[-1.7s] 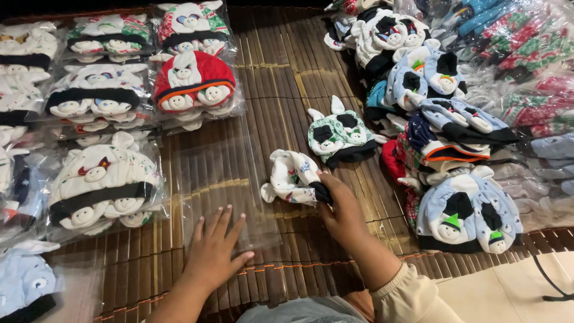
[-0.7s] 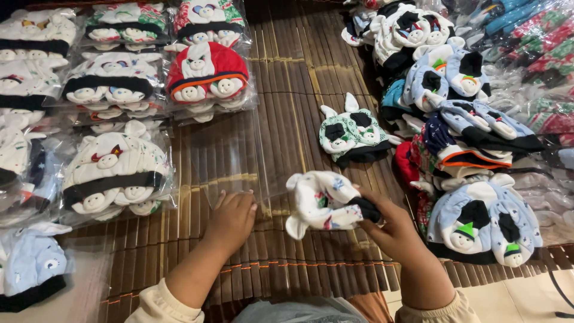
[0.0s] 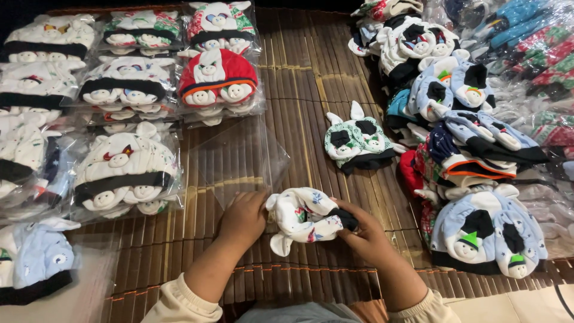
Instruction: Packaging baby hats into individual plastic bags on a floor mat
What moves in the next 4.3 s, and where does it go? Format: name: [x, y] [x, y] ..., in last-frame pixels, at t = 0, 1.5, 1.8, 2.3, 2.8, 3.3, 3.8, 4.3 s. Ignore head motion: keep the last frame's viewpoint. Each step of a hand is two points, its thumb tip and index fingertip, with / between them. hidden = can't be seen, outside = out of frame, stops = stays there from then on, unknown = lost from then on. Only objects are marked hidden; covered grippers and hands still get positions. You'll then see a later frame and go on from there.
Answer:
white patterned baby hat set with black brim: [308, 217] [307, 211] [311, 198] [299, 196] [292, 208] [288, 195] [276, 186] [272, 189]
clear plastic bag: [240, 164] [237, 171] [241, 173] [243, 174] [251, 184] [259, 178] [260, 178] [263, 181]
left hand: [264, 207]/[268, 190] [270, 205]/[269, 192] [274, 211]/[275, 191] [265, 205]/[266, 186] [280, 204]/[276, 196] [299, 206]/[301, 178] [313, 213]/[317, 186] [305, 210]/[306, 184]
right hand: [341, 235]/[333, 203] [336, 230]/[330, 199] [329, 216]/[334, 191] [318, 222]/[328, 195] [315, 242]/[315, 203] [316, 225]/[318, 201] [299, 225]/[309, 204] [299, 232]/[308, 200]

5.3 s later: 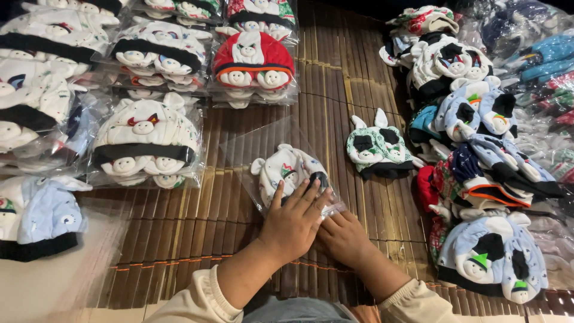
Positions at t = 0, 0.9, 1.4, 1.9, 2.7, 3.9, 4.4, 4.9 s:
white patterned baby hat set with black brim: [289, 176] [278, 166] [291, 165] [293, 168] [292, 159] [289, 157] [286, 157] [297, 167]
clear plastic bag: [281, 170] [274, 169] [289, 171] [291, 175] [291, 174] [287, 174] [285, 174] [293, 182]
left hand: [321, 218]/[327, 188] [317, 214]/[327, 190] [300, 219]/[310, 192] [303, 225]/[313, 200] [308, 228]/[314, 201] [256, 185]/[246, 167] [247, 186]/[242, 168] [274, 162]/[270, 141]
right hand: [317, 239]/[314, 221] [285, 216]/[285, 195] [291, 218]/[292, 189] [283, 220]/[287, 190] [277, 198]/[276, 177] [348, 187]/[344, 188] [328, 180]/[327, 182] [325, 168]/[330, 155]

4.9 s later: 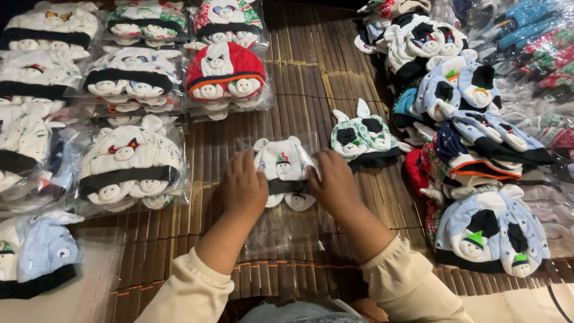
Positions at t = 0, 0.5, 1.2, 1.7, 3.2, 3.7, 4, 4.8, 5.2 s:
clear plastic bag: [283, 187] [283, 192] [283, 192] [283, 192] [281, 200] [281, 198] [283, 198] [280, 194] [282, 191]
left hand: [260, 170]/[253, 150] [278, 166]/[273, 139] [278, 169]/[274, 145] [276, 167]/[273, 141] [238, 220]/[236, 222] [240, 226]/[240, 224] [246, 223]/[244, 222] [238, 216]/[241, 216] [239, 215]/[240, 213]
right hand: [310, 169]/[313, 156] [283, 165]/[280, 142] [283, 167]/[279, 146] [281, 168]/[282, 143] [326, 214]/[327, 211] [329, 215]/[328, 212] [327, 214]/[326, 212] [327, 209]/[328, 209] [330, 208]/[330, 206]

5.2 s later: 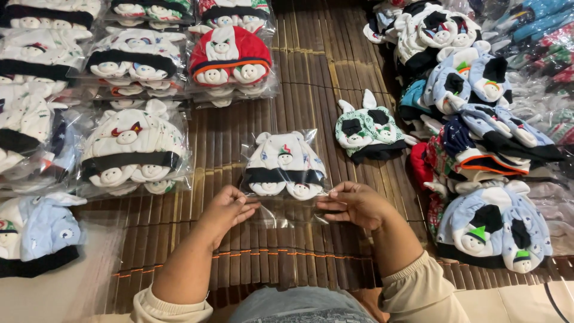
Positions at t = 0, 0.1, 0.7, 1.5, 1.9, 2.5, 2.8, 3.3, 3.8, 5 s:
white patterned baby hat set with black brim: [285, 165] [285, 166] [285, 167] [287, 171] [289, 173] [290, 176] [289, 178] [288, 179] stops
left hand: [242, 198]/[243, 196] [241, 199]/[243, 196] [245, 201]/[245, 199] [249, 205]/[246, 205] [249, 204]/[246, 206] [244, 202]/[241, 202] [245, 194]/[241, 194] [248, 192]/[244, 191] [244, 186]/[231, 183] [290, 169]/[288, 145]
right hand: [332, 193]/[332, 191] [335, 194]/[335, 192] [332, 198]/[332, 195] [333, 198]/[335, 199] [334, 207]/[339, 206] [333, 201]/[338, 202] [332, 192]/[336, 193] [330, 194]/[334, 195] [330, 190]/[339, 184] [294, 170]/[298, 146]

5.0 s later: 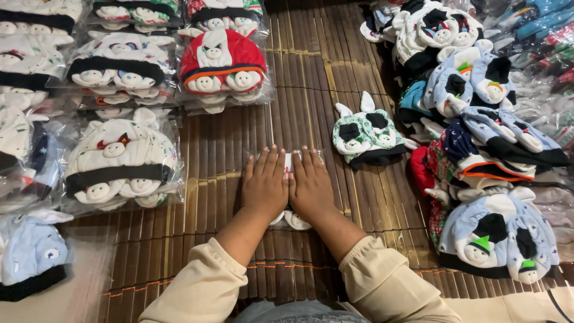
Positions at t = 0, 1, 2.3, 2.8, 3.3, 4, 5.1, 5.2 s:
white patterned baby hat set with black brim: [287, 188] [287, 188] [287, 188] [284, 191] [281, 189] [284, 197] [120, 148] [122, 149]
clear plastic bag: [287, 188] [287, 188] [287, 188] [285, 191] [282, 189] [285, 196] [120, 148] [123, 148]
left hand: [286, 176]/[284, 151] [281, 175]/[278, 152] [278, 173]/[258, 149] [238, 180]/[240, 163] [228, 202]/[222, 211] [253, 195]/[248, 197] [58, 150]/[39, 146] [55, 154]/[33, 143]
right hand: [290, 176]/[295, 152] [287, 176]/[291, 152] [291, 175]/[301, 153] [280, 216]/[288, 164] [282, 234]/[272, 195] [284, 246]/[276, 215] [298, 228]/[293, 203] [298, 227]/[294, 202]

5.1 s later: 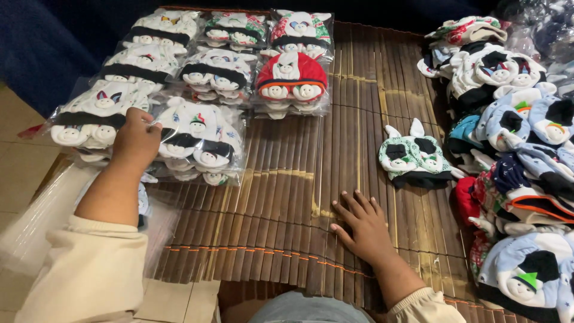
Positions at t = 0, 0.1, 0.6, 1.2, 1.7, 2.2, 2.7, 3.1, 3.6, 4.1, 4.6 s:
green and white bunny-ear baby hat set: [413, 159] [413, 159] [413, 159] [413, 159] [413, 159] [413, 153] [414, 159] [377, 168] [326, 176] [323, 183] [318, 184]
left hand: [160, 126]/[149, 121] [158, 128]/[147, 117] [208, 169]/[219, 136] [211, 174]/[218, 140] [304, 179]/[304, 144] [384, 165]/[376, 151] [401, 161]/[389, 156] [358, 162]/[354, 153] [300, 174]/[302, 164] [292, 183]/[298, 169] [245, 168]/[245, 142]
right hand: [332, 227]/[332, 203] [333, 226]/[333, 203] [332, 229]/[333, 203] [332, 226]/[334, 201] [391, 186]/[392, 168] [438, 159]/[448, 153] [426, 166]/[440, 166] [393, 167]/[404, 165] [343, 179]/[346, 169] [344, 184]/[357, 169] [328, 197]/[326, 181]

